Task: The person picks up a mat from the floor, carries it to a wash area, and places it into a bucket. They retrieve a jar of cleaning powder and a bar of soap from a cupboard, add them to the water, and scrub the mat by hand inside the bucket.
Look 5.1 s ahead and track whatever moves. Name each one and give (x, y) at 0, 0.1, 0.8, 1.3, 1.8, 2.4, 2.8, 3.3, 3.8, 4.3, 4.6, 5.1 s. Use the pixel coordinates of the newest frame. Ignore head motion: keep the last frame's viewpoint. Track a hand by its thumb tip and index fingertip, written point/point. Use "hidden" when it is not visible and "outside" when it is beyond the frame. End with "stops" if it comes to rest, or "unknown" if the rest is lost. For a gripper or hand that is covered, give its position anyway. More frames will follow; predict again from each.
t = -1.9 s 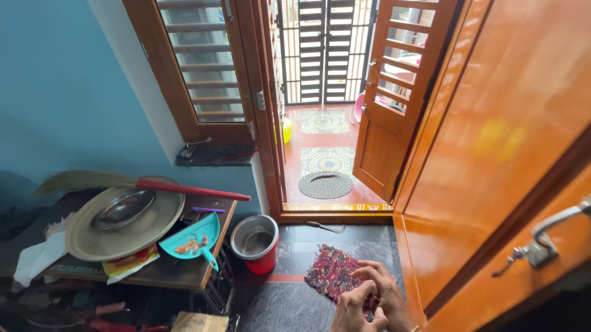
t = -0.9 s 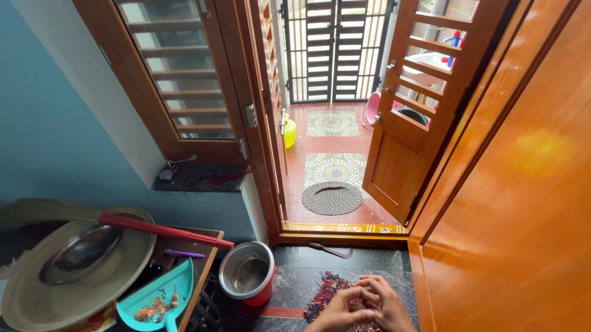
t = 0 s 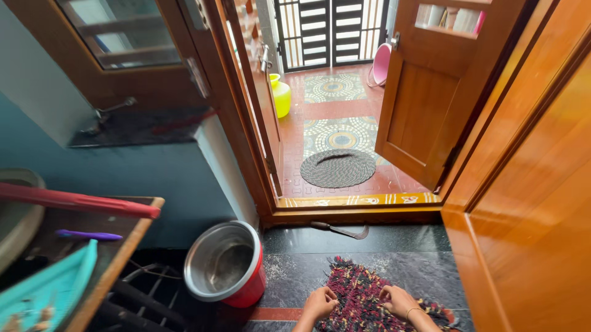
shaggy maroon mat: (365, 300) (365, 300) (368, 309) (371, 305) (367, 263) (383, 297) (408, 218) (385, 91) (364, 69) (356, 93) (350, 121) (329, 136)
left hand: (338, 302)/(334, 299) (333, 304)/(328, 301) (336, 320)/(303, 309) (336, 305)/(339, 308) (357, 268)/(350, 272) (309, 293)/(320, 310) (396, 260)/(356, 184) (359, 74)/(359, 70) (333, 38)/(333, 35) (321, 82)/(330, 82) (323, 111)/(327, 112) (324, 146)/(323, 147)
right hand: (382, 303)/(378, 295) (371, 305)/(373, 297) outside/(355, 322) outside/(353, 323) (366, 312)/(372, 302) (426, 262)/(417, 252) (437, 199)/(434, 181) (405, 69)/(398, 63) (376, 35)/(376, 34) (370, 85)/(369, 81) (368, 109)/(363, 106) (355, 139)/(352, 136)

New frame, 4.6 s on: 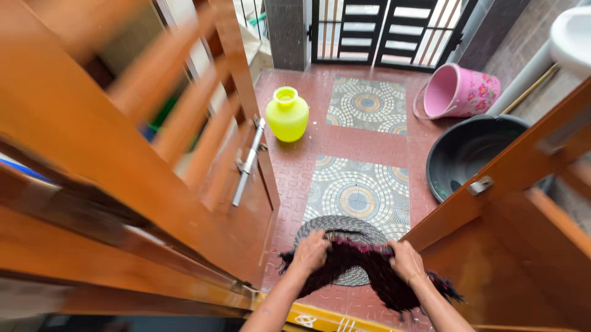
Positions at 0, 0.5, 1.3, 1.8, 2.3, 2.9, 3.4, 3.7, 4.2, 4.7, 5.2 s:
shaggy maroon mat: (362, 258) (335, 222) (331, 248) (330, 250) (333, 250) (325, 240) (343, 251) (351, 241) (312, 160) (332, 65) (260, 33)
grey oval braided mat: (344, 235) (344, 235) (344, 235) (375, 266) (375, 266) (351, 257) (368, 268) (363, 265) (351, 209) (347, 105) (299, 63)
left hand: (322, 249)/(327, 252) (323, 241)/(321, 241) (315, 287)/(318, 274) (318, 284)/(315, 281) (319, 274)/(318, 275) (343, 257)/(347, 252) (350, 259)/(355, 251) (327, 256)/(334, 244) (301, 180)/(304, 167) (310, 75)/(316, 62) (281, 25)/(277, 19)
right hand: (395, 259)/(388, 246) (366, 247)/(363, 241) (354, 280)/(355, 272) (345, 295)/(351, 275) (348, 302)/(351, 274) (362, 265)/(365, 259) (384, 276)/(386, 251) (383, 262)/(388, 240) (375, 188)/(373, 172) (368, 76)/(360, 63) (306, 39)/(299, 23)

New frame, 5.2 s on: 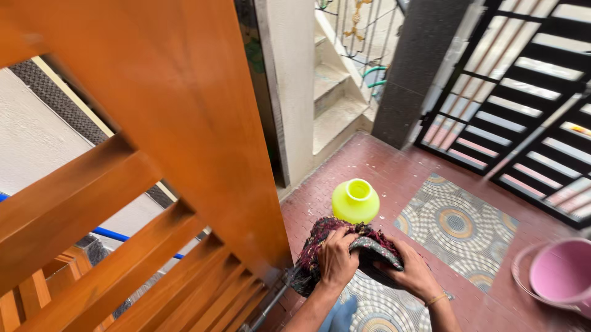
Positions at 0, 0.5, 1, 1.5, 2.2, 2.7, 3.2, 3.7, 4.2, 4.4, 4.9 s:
shaggy maroon mat: (332, 232) (298, 190) (269, 176) (254, 202) (239, 171) (227, 152) (222, 134) (192, 141) (168, 163) (186, 163) (186, 163)
grey oval braided mat: (371, 251) (330, 178) (292, 153) (279, 168) (241, 144) (227, 115) (211, 98) (190, 100) (171, 108) (189, 130) (189, 130)
left hand: (355, 245)/(355, 234) (318, 169)/(315, 159) (278, 147)/(279, 141) (268, 160)/(263, 153) (230, 136)/(222, 129) (213, 96)/(207, 89) (191, 77)/(185, 71) (167, 81)/(160, 73) (142, 90)/(129, 84) (165, 97)/(162, 92) (218, 130)/(210, 127)
right hand: (380, 264)/(384, 236) (341, 176)/(337, 161) (303, 147)/(295, 137) (297, 147)/(280, 141) (254, 126)/(242, 119) (230, 98)/(229, 90) (214, 81)/(211, 69) (185, 84)/(184, 65) (189, 104)/(186, 94) (211, 113)/(208, 108) (247, 140)/(241, 135)

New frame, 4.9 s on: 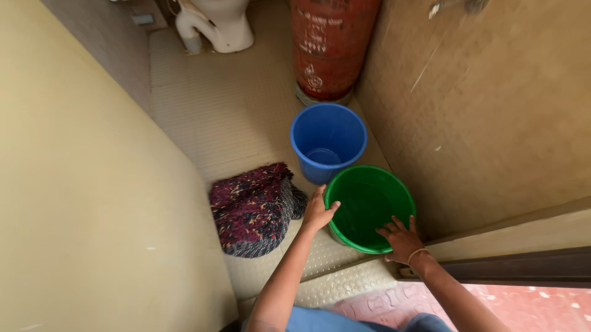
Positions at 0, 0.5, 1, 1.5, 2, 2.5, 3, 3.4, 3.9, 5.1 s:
green plastic bucket: (369, 208) (370, 203) (376, 206) (373, 201) (374, 211) (373, 240) (372, 220) (383, 209) (381, 199) (382, 218)
left hand: (337, 202)/(323, 183) (326, 168)/(315, 166) (307, 158)/(304, 159) (340, 199)/(339, 183) (339, 202)/(343, 182) (312, 191)/(332, 191) (319, 197)/(344, 201) (315, 193)/(341, 191) (315, 194)/(344, 193) (329, 179)/(344, 177)
right hand: (392, 257)/(379, 228) (378, 243)/(372, 240) (367, 250)/(375, 245) (377, 241)/(388, 237) (375, 247)/(389, 248) (378, 233)/(399, 239) (392, 191)/(407, 189) (408, 157)/(415, 161) (392, 137)/(401, 140) (395, 224)/(413, 226)

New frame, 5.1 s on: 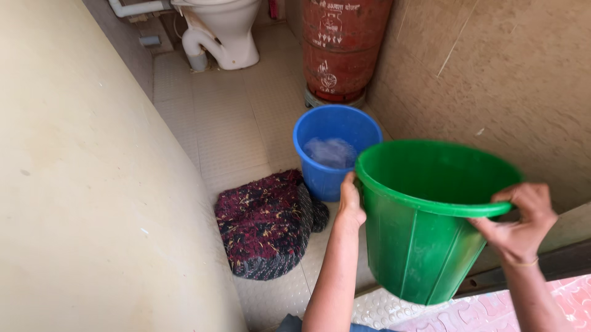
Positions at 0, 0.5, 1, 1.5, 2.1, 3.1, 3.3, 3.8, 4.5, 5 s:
shaggy maroon mat: (260, 219) (260, 219) (260, 219) (260, 219) (260, 219) (312, 160) (354, 133) (353, 155) (346, 165) (352, 186)
grey oval braided mat: (297, 235) (297, 235) (297, 235) (297, 235) (297, 235) (337, 113) (388, 88) (387, 132) (400, 149) (390, 163)
green plastic bucket: (432, 212) (401, 190) (391, 190) (384, 174) (386, 150) (402, 154) (361, 191) (392, 182) (387, 188) (381, 185)
blue plastic bucket: (334, 148) (334, 148) (326, 131) (307, 114) (281, 109) stops
left hand: (354, 171)/(372, 169) (359, 175)/(358, 164) (332, 153)/(311, 167) (306, 134)/(288, 146) (311, 213)/(277, 190) (309, 108)/(293, 98) (350, 74)/(331, 64) (346, 143)/(333, 141) (342, 195)/(334, 175) (344, 209)/(331, 188)
right hand: (467, 207)/(493, 207) (416, 228)/(430, 221) (396, 238)/(399, 231) (380, 212)/(388, 209) (369, 183)/(382, 174) (380, 186)/(381, 176) (380, 192)/(378, 180) (394, 210)/(392, 195) (351, 186)/(357, 159) (359, 211)/(367, 190)

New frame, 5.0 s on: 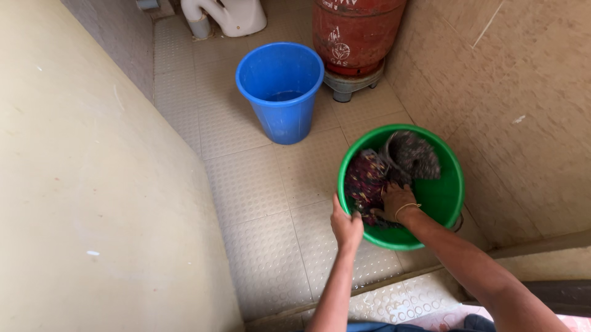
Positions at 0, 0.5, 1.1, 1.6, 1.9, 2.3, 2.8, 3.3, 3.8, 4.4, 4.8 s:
shaggy maroon mat: (368, 183) (391, 183) (373, 177) (411, 158) (380, 175) (371, 177) (370, 180) (390, 165) (367, 179) (359, 174) (356, 172)
grey oval braided mat: (413, 157) (428, 181) (418, 182) (456, 206) (413, 211) (391, 189) (389, 193) (386, 199) (365, 215) (344, 199) (343, 197)
green plastic bucket: (400, 187) (414, 199) (409, 192) (393, 183) (390, 177) (385, 187) (394, 184) (388, 173) (385, 186) (371, 183) (370, 179)
left hand: (354, 211)/(340, 188) (371, 217)/(359, 185) (364, 220)/(351, 186) (357, 215)/(340, 185) (358, 213)/(337, 186) (359, 226)/(338, 195) (362, 215)/(341, 185) (362, 210)/(339, 183) (356, 221)/(333, 197) (341, 216)/(322, 191) (346, 217)/(322, 194)
right hand: (373, 213)/(384, 189) (380, 211)/(389, 201) (367, 196)/(377, 169) (426, 149)/(433, 133) (383, 175)/(391, 136) (344, 194)/(347, 167) (364, 168)/(369, 150) (400, 144)/(417, 134) (347, 214)/(356, 162) (350, 216)/(353, 181) (353, 212)/(347, 192)

